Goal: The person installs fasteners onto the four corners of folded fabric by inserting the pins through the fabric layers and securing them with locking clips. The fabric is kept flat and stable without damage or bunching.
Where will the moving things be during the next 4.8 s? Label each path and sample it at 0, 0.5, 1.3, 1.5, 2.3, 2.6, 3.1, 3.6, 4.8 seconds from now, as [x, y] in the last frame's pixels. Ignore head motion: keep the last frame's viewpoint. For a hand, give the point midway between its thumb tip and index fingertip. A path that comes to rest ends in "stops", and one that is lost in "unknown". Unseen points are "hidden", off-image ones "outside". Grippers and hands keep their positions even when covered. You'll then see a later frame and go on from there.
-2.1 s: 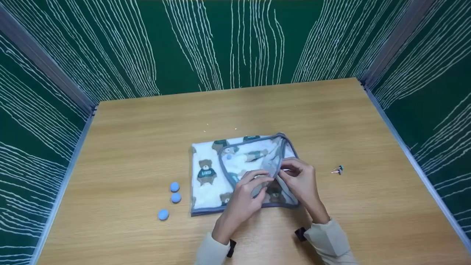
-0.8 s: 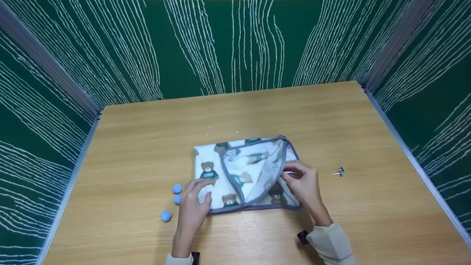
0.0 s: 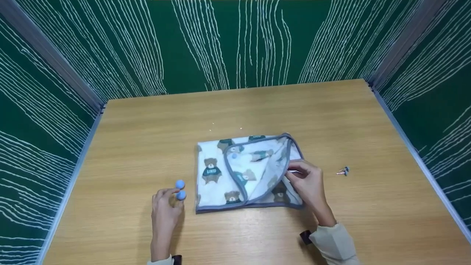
round blue locking clip: [169, 211] [169, 210] [173, 208] [178, 202] [200, 190] [208, 186] [222, 178] [237, 172] [265, 165]
left hand: [190, 195] [186, 202] [187, 203] [191, 198] [213, 187] [221, 184] [234, 178] [246, 173] [274, 167]

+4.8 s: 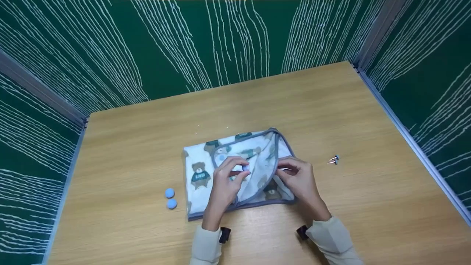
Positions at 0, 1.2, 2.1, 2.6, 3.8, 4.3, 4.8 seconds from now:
round blue locking clip: [246, 168] [261, 166] [266, 169] hidden hidden hidden hidden
left hand: [259, 166] [274, 165] [280, 166] [284, 169] [232, 149] [220, 154] [224, 162]
right hand: [283, 165] [284, 166] [282, 167] [282, 167] [289, 168] [297, 169] [304, 169]

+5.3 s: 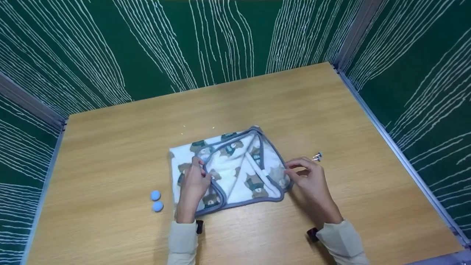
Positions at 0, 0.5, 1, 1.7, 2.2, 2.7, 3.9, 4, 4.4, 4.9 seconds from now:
metal fastener pin: [317, 159] [317, 159] [317, 159] [317, 159] [315, 160] [315, 164] [313, 170] [312, 169] [311, 169] [307, 169]
left hand: [217, 166] [251, 177] [268, 185] [288, 195] [295, 200] [292, 200] [292, 184] [291, 182] [283, 176] [276, 170]
right hand: [295, 166] [302, 168] [313, 166] [325, 161] [324, 159] [325, 163] [324, 168] [324, 168] [324, 169] [319, 169]

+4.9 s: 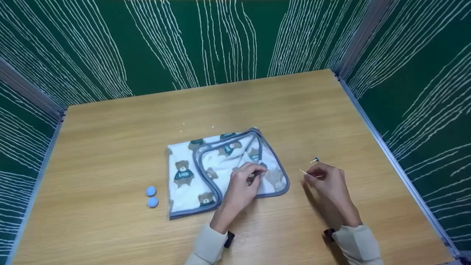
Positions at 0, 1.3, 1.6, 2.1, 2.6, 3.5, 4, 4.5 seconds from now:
metal fastener pin: [304, 172] [275, 169] [260, 170] hidden hidden hidden hidden hidden
left hand: [274, 171] [252, 161] [249, 161] [253, 164] [260, 173] [226, 177] [198, 176] [179, 181]
right hand: [316, 174] [284, 170] [268, 170] [255, 168] [258, 166] stops

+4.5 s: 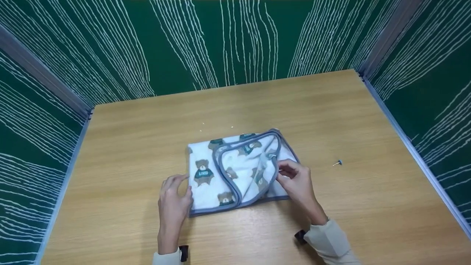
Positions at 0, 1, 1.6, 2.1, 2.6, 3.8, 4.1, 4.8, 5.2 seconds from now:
round blue locking clip: [174, 200] [173, 200] [177, 197] [183, 191] [194, 183] [231, 168] [238, 166] [259, 166] [260, 166]
left hand: [199, 180] [186, 197] [189, 194] [194, 187] [206, 181] [243, 166] [250, 165] [270, 165] [272, 166]

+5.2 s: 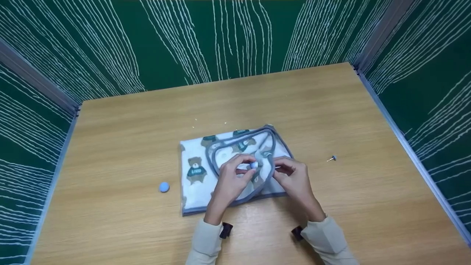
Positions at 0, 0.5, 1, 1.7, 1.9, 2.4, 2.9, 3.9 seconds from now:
round blue locking clip: [254, 165] [257, 166] [259, 168] [238, 155] [232, 152] [219, 155] [223, 163] hidden
left hand: [266, 163] [270, 165] [280, 171] [251, 152] [231, 147] [216, 155] [220, 163] [252, 169]
right hand: [278, 165] [278, 166] [279, 167] [279, 169] [285, 170] [304, 169] [319, 167] [338, 160]

